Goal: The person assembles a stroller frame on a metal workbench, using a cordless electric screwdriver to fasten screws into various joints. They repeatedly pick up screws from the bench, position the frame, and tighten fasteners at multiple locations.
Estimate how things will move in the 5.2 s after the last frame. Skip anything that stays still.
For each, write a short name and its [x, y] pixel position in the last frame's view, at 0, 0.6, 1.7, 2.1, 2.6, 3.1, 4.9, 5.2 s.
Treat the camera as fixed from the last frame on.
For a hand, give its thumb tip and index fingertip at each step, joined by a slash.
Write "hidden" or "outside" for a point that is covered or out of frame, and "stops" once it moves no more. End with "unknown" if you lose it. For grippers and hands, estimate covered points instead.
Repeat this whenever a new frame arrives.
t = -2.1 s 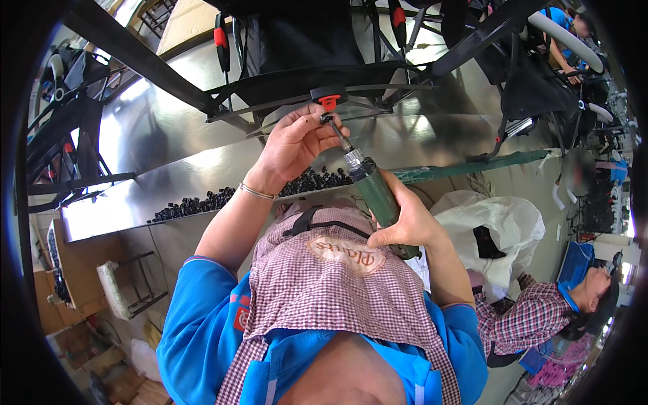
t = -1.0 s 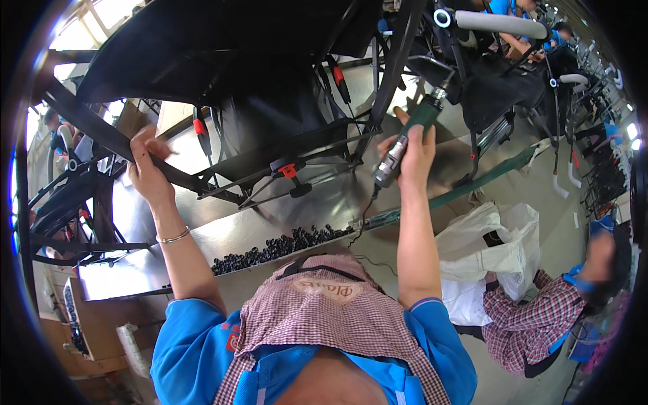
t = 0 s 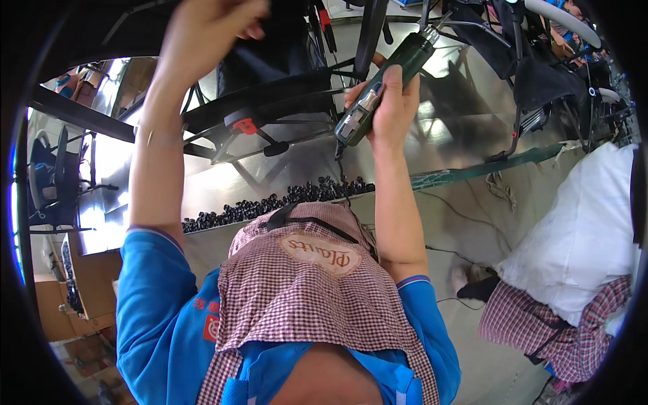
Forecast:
green electric screwdriver: [388, 84] [407, 142] [353, 138] [334, 104] [331, 87] [327, 83] [399, 108] [287, 122]
black stroller frame with fabric seat: [268, 56] [268, 56] [261, 51] [257, 47] [254, 50] [264, 44] [214, 38] [140, 94]
small black screw: [449, 14] [476, 58] hidden hidden hidden hidden hidden hidden
left hand: [241, 9]/outside [307, 14]/[310, 12] [320, 0]/[309, 8] [307, 4]/outside [305, 4]/outside [307, 6]/outside [142, 120]/[150, 121] [92, 170]/[99, 169]
right hand: [395, 68]/[388, 63] [411, 141]/[410, 117] [351, 126]/[342, 126] [305, 84]/[320, 87] [307, 59]/[316, 72] [302, 58]/[315, 68] [405, 78]/[405, 70] [280, 79]/[294, 66]

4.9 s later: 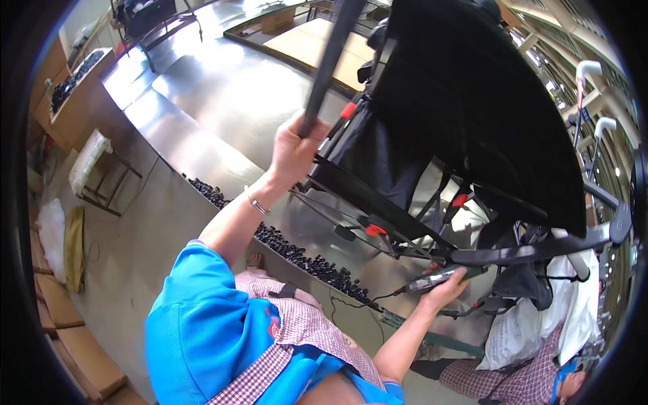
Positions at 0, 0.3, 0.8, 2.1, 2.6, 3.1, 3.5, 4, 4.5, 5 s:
green electric screwdriver: [442, 276] [388, 233] [218, 93] [385, 286] [413, 365] [442, 368] [453, 347] [466, 336] [562, 275] [566, 208]
black stroller frame with fabric seat: [425, 157] [352, 107] [188, 38] hidden [161, 19] stops
black stroller frame with fabric seat: [531, 273] [531, 273] [531, 273] [531, 273] [521, 242] [519, 245] [476, 211] [451, 176] [454, 129] [453, 78]
left hand: [318, 121]/[318, 127] [225, 79]/[230, 86] [131, 78]/[127, 68] [470, 275]/[470, 271] [509, 285]/[503, 288] [491, 222]/[486, 228] [410, 145]/[419, 150] [306, 83]/[321, 102] [303, 47]/[295, 57] outside
right hand: [463, 267]/[463, 257] [418, 214]/[422, 205] [207, 92]/[220, 94] [392, 286]/[382, 274] [425, 364]/[422, 352] [447, 364]/[446, 357] [454, 345]/[453, 336] [472, 338]/[468, 320] [584, 252]/[556, 258] [565, 177]/[553, 192]

